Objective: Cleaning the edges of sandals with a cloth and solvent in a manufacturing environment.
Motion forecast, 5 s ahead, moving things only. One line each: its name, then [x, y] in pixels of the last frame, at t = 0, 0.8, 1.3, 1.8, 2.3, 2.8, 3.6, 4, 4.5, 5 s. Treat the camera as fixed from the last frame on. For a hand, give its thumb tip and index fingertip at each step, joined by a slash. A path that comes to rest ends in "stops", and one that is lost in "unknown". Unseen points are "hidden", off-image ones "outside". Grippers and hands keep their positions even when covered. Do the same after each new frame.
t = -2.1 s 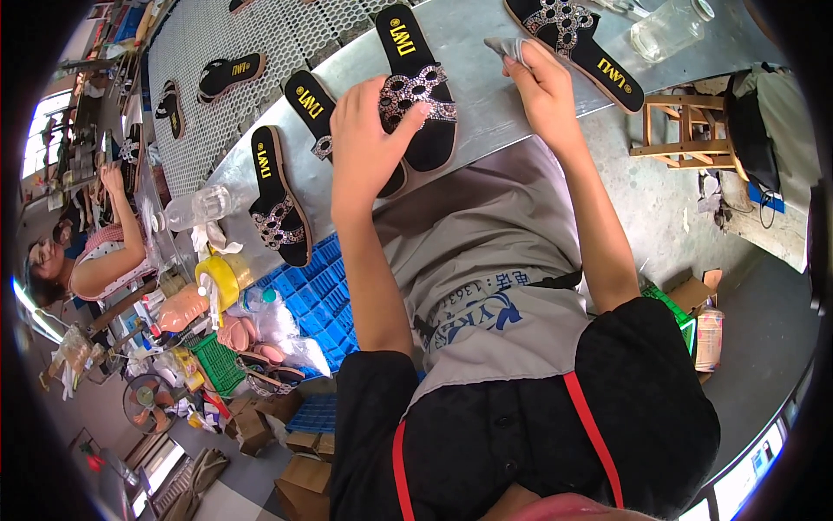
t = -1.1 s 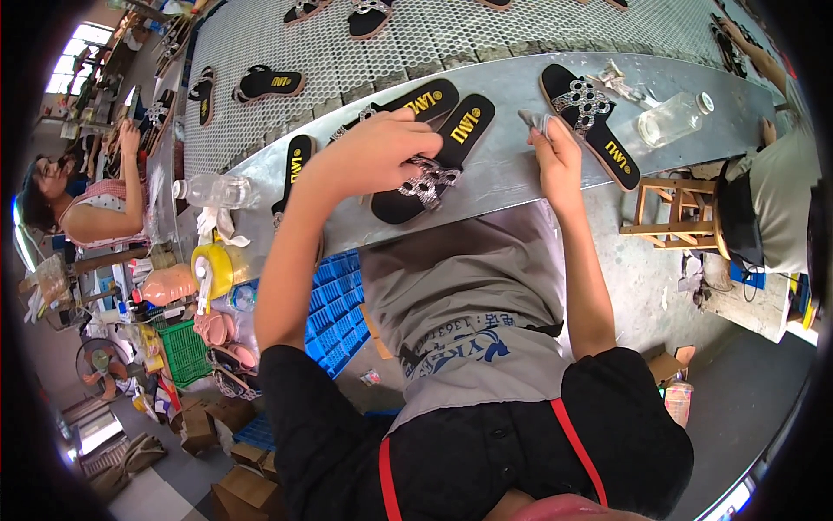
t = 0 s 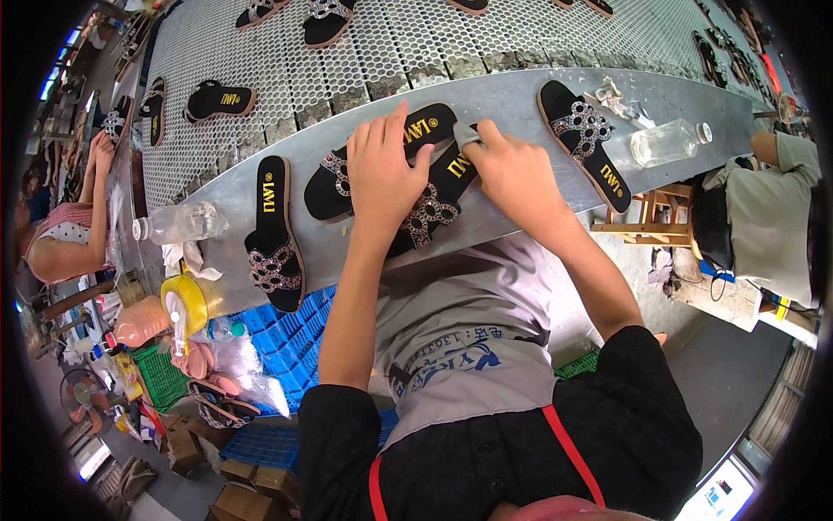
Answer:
black sandal with rhinestone strap: [433, 198] [441, 183] [425, 198] [410, 200] outside outside hidden hidden hidden hidden
black sandal with rhinestone strap: [380, 159] [379, 161] [379, 161] [357, 167] outside outside hidden hidden hidden hidden
black sandal with rhinestone strap: [275, 234] [275, 234] [275, 234] [275, 234] [275, 234] [273, 231] [317, 200] [320, 177] [384, 170] [399, 177]
gray cleaning cloth: [466, 134] [546, 134] [543, 138] [537, 145] [530, 138] [537, 142] [551, 135] [552, 140] [546, 137] [544, 140]
left hand: [427, 148]/[405, 105] [448, 221]/[421, 175] [426, 201]/[395, 182] [386, 200]/[366, 193] outside [327, 265]/[283, 239] [348, 252]/[296, 234] [345, 206]/[291, 170] [333, 179]/[317, 141] [393, 159]/[432, 149]
right hand: [487, 163]/[473, 151] [543, 149]/[537, 123] [542, 153]/[537, 150] [539, 157]/[535, 157] [533, 150]/[531, 151] [538, 154]/[536, 154] [549, 148]/[545, 145] [551, 152]/[543, 141] [547, 149]/[541, 147] [542, 153]/[537, 148]

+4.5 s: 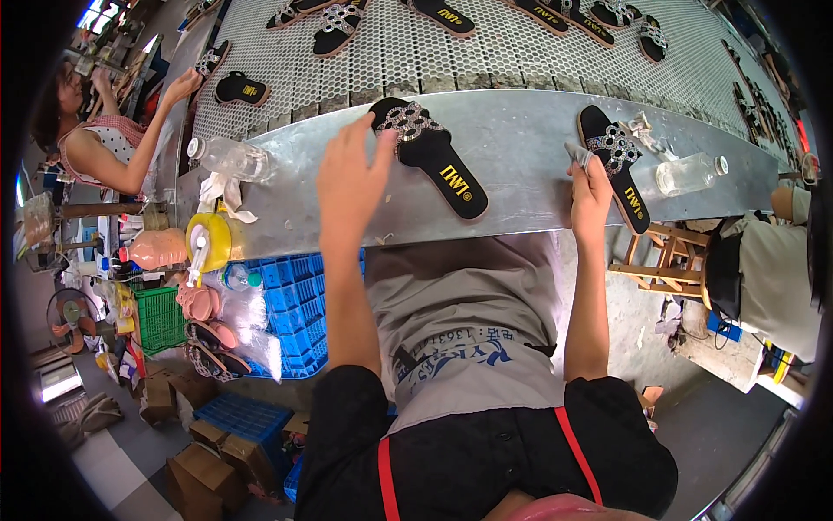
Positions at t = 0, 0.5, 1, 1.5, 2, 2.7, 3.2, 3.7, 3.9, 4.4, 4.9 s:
black sandal with rhinestone strap: [431, 152] [443, 160] [437, 178] [441, 186] [437, 188] stops
gray cleaning cloth: [578, 155] [575, 157] [512, 203] [513, 237] [517, 241] [616, 223] [693, 258] [694, 242] [694, 249] [565, 233] [395, 265]
clear plastic bottle with white cap: [690, 173] [690, 173] [690, 173] [690, 173] [690, 173] [690, 173] [690, 173] [679, 170] [696, 177] [499, 260] [369, 316]
left hand: [383, 151]/[377, 114] [440, 144]/[476, 143] [477, 226]/[482, 192] [475, 242]/[487, 185] [472, 237]/[486, 184] [606, 230]/[607, 218] [714, 228]/[686, 226] [673, 199]/[676, 153] [690, 212]/[695, 160] [513, 312]/[505, 237] [390, 337]/[357, 295]
right hand: [577, 166]/[572, 164] [572, 168]/[568, 163] [533, 230]/[523, 218] [525, 269]/[517, 254] [527, 264]/[517, 251] [595, 251]/[617, 217] [685, 248]/[682, 239] [697, 240]/[693, 233] [697, 246]/[693, 237] [558, 239]/[551, 218] [390, 285]/[377, 272]

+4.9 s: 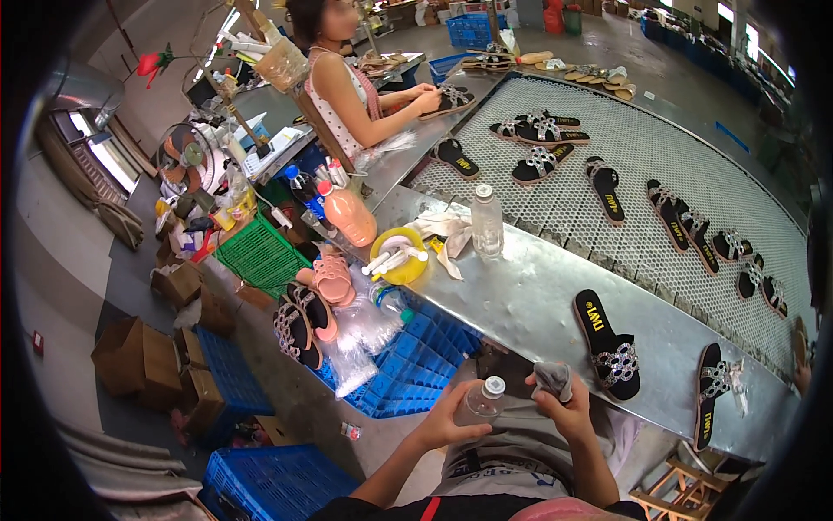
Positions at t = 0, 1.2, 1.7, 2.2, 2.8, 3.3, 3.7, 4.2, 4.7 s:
gray cleaning cloth: [552, 379] [547, 364] [549, 367] [507, 382] [470, 378] [465, 377] [464, 354] [548, 346] [562, 347]
clear plastic bottle with white cap: [480, 405] [471, 380] [476, 389] [468, 427] [442, 424] [437, 421] [416, 386] [469, 270] [479, 283]
left hand: [487, 430]/[483, 384] [471, 402]/[485, 362] [474, 406]/[480, 365] [468, 438]/[474, 412] [452, 418]/[452, 410] [445, 412]/[446, 409] [425, 400]/[417, 365] [489, 289]/[458, 253] [518, 340]/[516, 325]
right hand: [541, 391]/[532, 377] [539, 379]/[533, 370] [540, 372]/[534, 373] [504, 394]/[492, 380] [465, 387]/[457, 388] [461, 385]/[450, 378] [460, 362]/[448, 351] [538, 354]/[529, 334] [562, 352]/[544, 336]

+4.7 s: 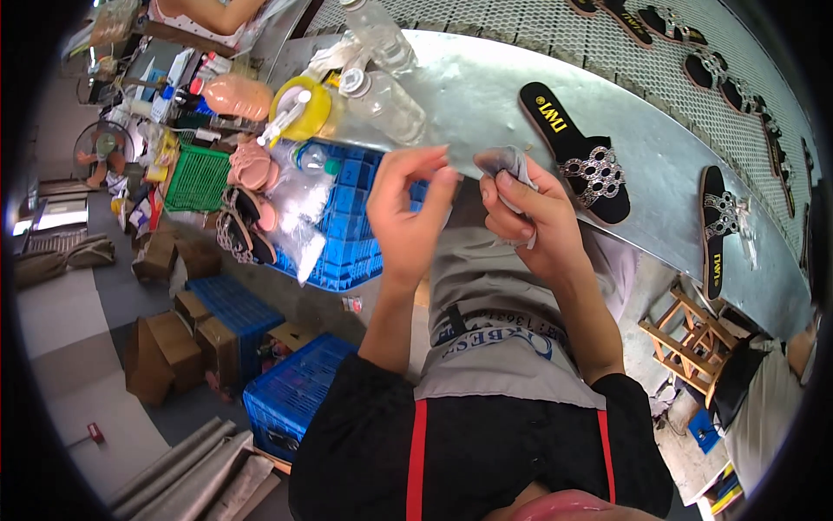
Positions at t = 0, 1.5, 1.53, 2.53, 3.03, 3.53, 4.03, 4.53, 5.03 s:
black sandal with rhinestone strap: [577, 152] [577, 152] [577, 152] [560, 157] [546, 163] stops
gray cleaning cloth: [505, 169] [489, 206] [492, 208] [615, 221] [611, 223] [611, 217] [610, 205] [613, 211] [616, 221]
left hand: [444, 171]/[434, 152] [409, 212]/[403, 212] [409, 216]/[404, 218] [602, 206]/[622, 163] [584, 196]/[606, 171] [586, 195]/[606, 173] [584, 188]/[607, 171] [587, 191]/[608, 175] [590, 193]/[610, 175]
right hand: [506, 176]/[476, 159] [478, 218]/[460, 195] [484, 221]/[467, 198] [613, 253]/[615, 231] [611, 253]/[609, 230] [613, 251]/[610, 229] [616, 249]/[612, 225] [608, 247]/[611, 226] [617, 255]/[612, 227]

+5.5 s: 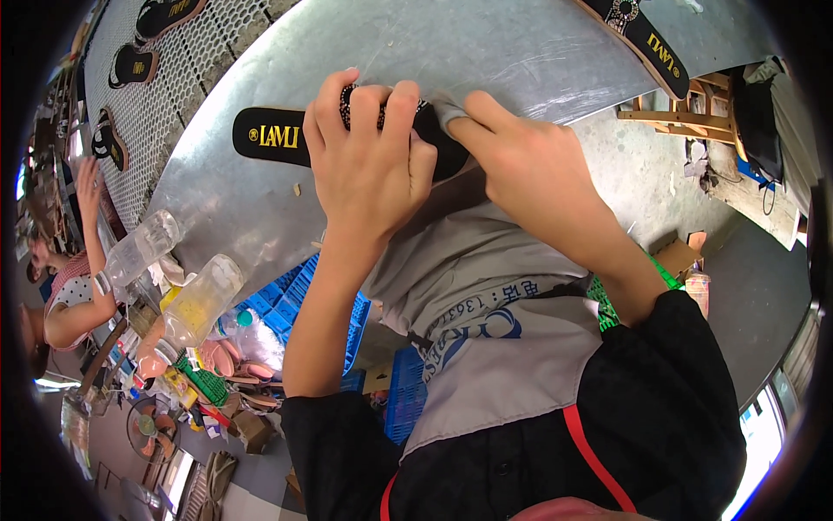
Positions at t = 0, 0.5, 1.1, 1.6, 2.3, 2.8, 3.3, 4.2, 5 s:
black sandal with rhinestone strap: [351, 138] [352, 139] [352, 139] [351, 139] [349, 140] [350, 139] [349, 139] [355, 139] [354, 179]
gray cleaning cloth: [446, 111] [482, 134] [486, 112] [476, 111] [475, 113] [496, 126] [463, 127] [506, 147] [452, 286]
right hand: [498, 163]/[473, 143] [507, 150]/[500, 135] [501, 126]/[492, 116] [503, 128]/[494, 117] [505, 129]/[484, 119] [520, 140]/[499, 128] [492, 173]/[477, 153] [527, 189]/[511, 163] [472, 295]/[440, 293]

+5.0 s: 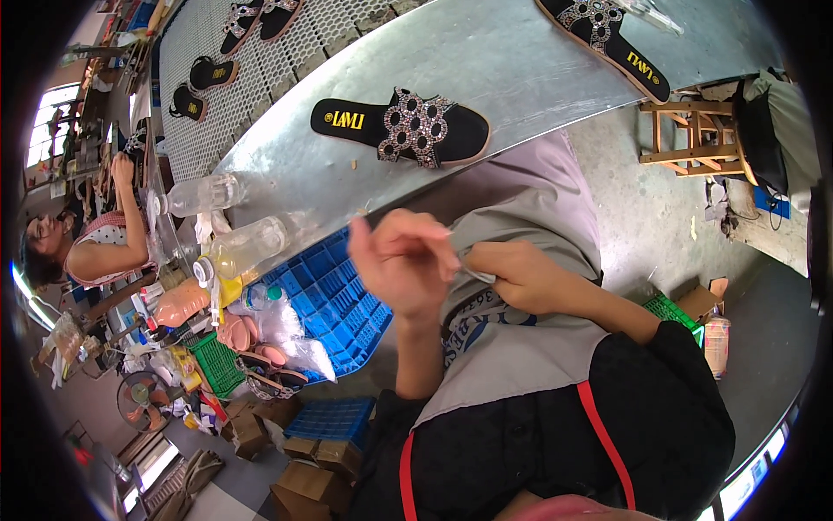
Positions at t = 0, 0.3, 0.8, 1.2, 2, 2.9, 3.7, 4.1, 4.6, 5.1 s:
black sandal with rhinestone strap: [400, 128] [400, 128] [398, 127] [400, 132] [399, 128] [365, 153] stops
gray cleaning cloth: [471, 267] [478, 172] [509, 160] [518, 127] [509, 207] [434, 263] [389, 229] [330, 241] [339, 214] [340, 239]
left hand: [332, 233]/[421, 245] [380, 123]/[393, 96] [432, 94]/[426, 95] [433, 99]/[427, 100] [427, 96]/[426, 98] [397, 233]/[414, 243] [307, 249]/[329, 230] [302, 261]/[306, 222] [300, 225]/[302, 218] [306, 212]/[314, 215]
right hand: [489, 280]/[460, 270] [500, 207]/[479, 189] [530, 187]/[508, 160] [540, 159]/[517, 136] [529, 231]/[512, 222] [450, 283]/[433, 276] [412, 276]/[355, 242] [341, 223]/[337, 276] [324, 202]/[313, 229] [316, 199]/[328, 215]

